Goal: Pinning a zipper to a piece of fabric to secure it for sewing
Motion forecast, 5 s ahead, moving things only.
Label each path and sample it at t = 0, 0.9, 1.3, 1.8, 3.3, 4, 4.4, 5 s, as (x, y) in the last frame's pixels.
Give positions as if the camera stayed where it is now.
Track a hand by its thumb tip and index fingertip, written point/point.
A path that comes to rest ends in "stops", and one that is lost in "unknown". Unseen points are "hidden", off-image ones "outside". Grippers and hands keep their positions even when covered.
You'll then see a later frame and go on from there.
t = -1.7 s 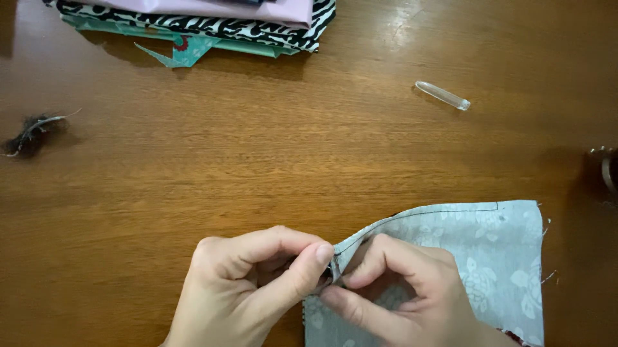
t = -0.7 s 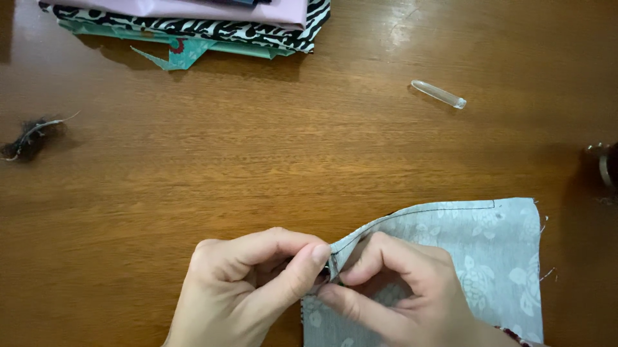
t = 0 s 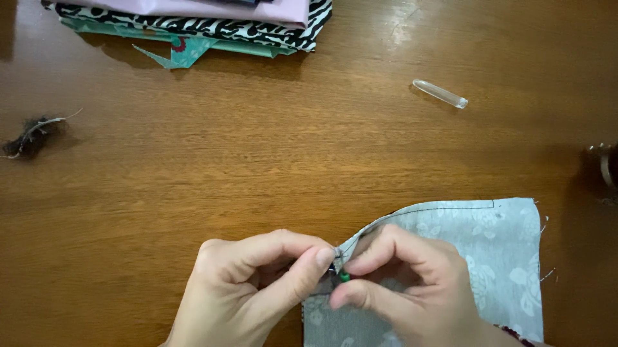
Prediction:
grey turtle-print fabric piece: (437, 273) (437, 270) (437, 271) (436, 272) (434, 298) (437, 303) (434, 305) (387, 325)
green-handled seam ripper: (346, 277) hidden hidden (353, 281) (385, 258) (379, 281) (392, 258) hidden
left hand: (327, 259)/(336, 267) (315, 246)/(321, 253) (318, 250)/(327, 257) (317, 248)/(323, 253) (328, 262)/(340, 267) (334, 265)/(348, 269) (327, 262)/(338, 264) (309, 248)/(302, 261)
right hand: (335, 301)/(359, 280) (336, 284)/(354, 286) (339, 286)/(351, 278) (334, 290)/(347, 284) (367, 251)/(361, 246) (358, 267)/(359, 252) (368, 248)/(366, 249) (89, 161)/(105, 186)

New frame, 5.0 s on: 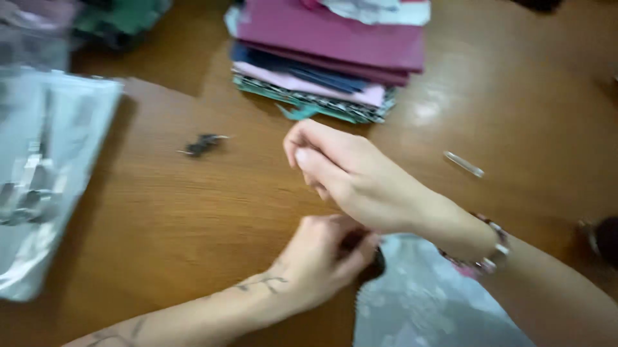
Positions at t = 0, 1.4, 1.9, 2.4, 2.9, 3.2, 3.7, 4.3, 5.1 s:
grey turtle-print fabric piece: (425, 297) (451, 305) (487, 308) (469, 290) (472, 293) (466, 290) (465, 288) (462, 288) (453, 276)
green-handled seam ripper: hidden hidden hidden (453, 269) (434, 275) (443, 274) (436, 277) (449, 262) (430, 246)
left hand: (376, 238)/(366, 251) (372, 241)/(375, 244) (410, 245)/(411, 256) (407, 262)/(411, 266) (407, 263)/(409, 267) (400, 252)/(402, 258) (409, 262)/(410, 266) (403, 257)/(402, 241) (401, 255)/(404, 236)
right hand: (301, 156)/(299, 170) (420, 182)/(392, 181) (452, 255)/(451, 254) (424, 263)/(422, 256) (417, 271)/(423, 274) (424, 270)/(424, 263) (419, 268)/(421, 263) (440, 263)/(429, 264) (434, 248)/(427, 244)

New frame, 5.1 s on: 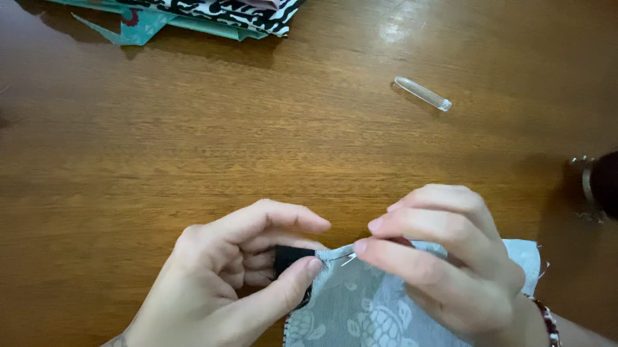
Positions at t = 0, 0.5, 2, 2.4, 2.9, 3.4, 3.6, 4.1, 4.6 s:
grey turtle-print fabric piece: (401, 299) (400, 300) (403, 317) (407, 322) (403, 315) (401, 311) (401, 311) (402, 317) (406, 305)
green-handled seam ripper: (365, 251) (352, 250) (356, 272) hidden hidden hidden hidden hidden (360, 224)
left hand: (320, 269)/(327, 233) (319, 270)/(324, 232) (328, 278)/(297, 295) (315, 264)/(281, 281) (316, 271)/(318, 275) (329, 284)/(328, 265) (327, 284)/(330, 265) (319, 275)/(331, 258) (317, 264)/(318, 240)
right hand: (370, 255)/(361, 245) (371, 247)/(348, 244) (372, 239)/(354, 274) (382, 258)/(365, 279) (368, 249)/(342, 246) (365, 251)/(344, 244) (370, 254)/(343, 247) (369, 245)/(347, 245) (351, 238)/(339, 243)

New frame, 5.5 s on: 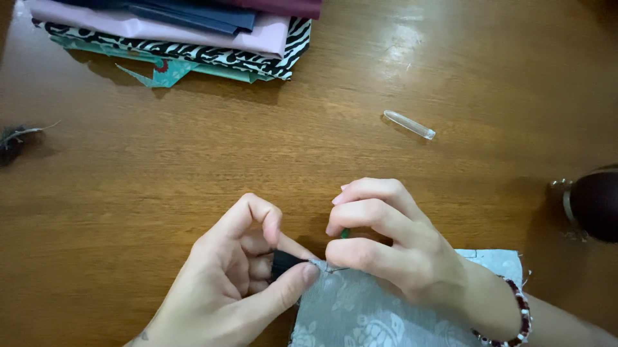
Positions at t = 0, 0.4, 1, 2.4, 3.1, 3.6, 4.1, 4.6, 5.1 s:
green-handled seam ripper: (345, 235) hidden hidden (353, 236) (355, 237) (356, 237) (355, 236) (355, 242) (362, 233)
left hand: (311, 270)/(272, 250) (315, 273)/(262, 264) (318, 282)/(292, 289) (315, 283)/(321, 265) (317, 285)/(324, 270) (316, 280)/(320, 261) (314, 281)/(323, 268) (316, 284)/(327, 273) (313, 277)/(320, 264)
right hand: (349, 256)/(332, 259) (353, 260)/(334, 265) (357, 249)/(339, 266) (352, 247)/(341, 253) (367, 257)/(346, 269) (358, 249)/(340, 255) (354, 247)/(343, 256) (364, 254)/(344, 264) (372, 248)/(346, 255)

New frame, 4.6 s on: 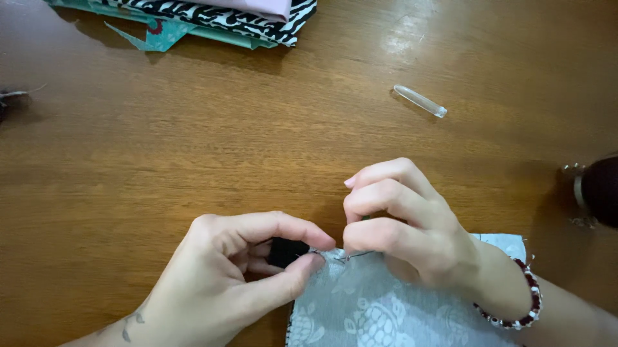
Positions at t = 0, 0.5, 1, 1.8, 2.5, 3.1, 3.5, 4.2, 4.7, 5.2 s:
green-handled seam ripper: (363, 221) (370, 212) (362, 218) (371, 225) (368, 223) (362, 224) (359, 227) (365, 225) (392, 248) (367, 219)
left hand: (319, 264)/(331, 253) (316, 257)/(324, 244) (313, 256)/(326, 249) (317, 262)/(333, 257) (308, 255)/(329, 248) stops
right hand: (372, 233)/(350, 244) (383, 226)/(352, 235) (360, 219)/(346, 238) (375, 232)/(360, 250) (366, 219)/(353, 241) (356, 228)/(349, 242) (358, 240)/(344, 245) (360, 228)/(349, 241) (404, 249)/(384, 261) (368, 226)/(351, 236)

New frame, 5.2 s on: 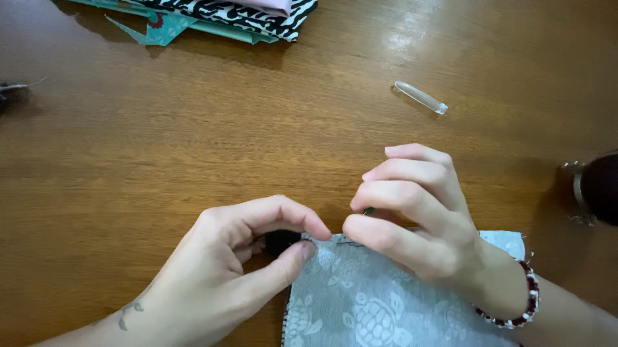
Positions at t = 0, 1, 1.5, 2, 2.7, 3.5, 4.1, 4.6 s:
grey turtle-print fabric piece: (402, 292) (404, 294) (402, 294) (403, 292) (405, 292) (416, 283) (424, 297) (419, 306)
green-handled seam ripper: (368, 212) (379, 211) (385, 211) (377, 205) hidden hidden (408, 283) (401, 278)
left hand: (308, 249)/(326, 242) (312, 253)/(332, 251) (308, 250)/(328, 245) (307, 250)/(329, 248) (309, 249)/(330, 247) (316, 237)/(326, 227) (327, 251)/(316, 261) (344, 257)/(333, 274)
right hand: (368, 219)/(352, 229) (379, 229)/(356, 240) (394, 228)/(365, 231) (381, 203)/(362, 222) (372, 243)/(356, 238) (361, 298)/(383, 292) (358, 307)/(333, 264) (355, 302)/(331, 265)

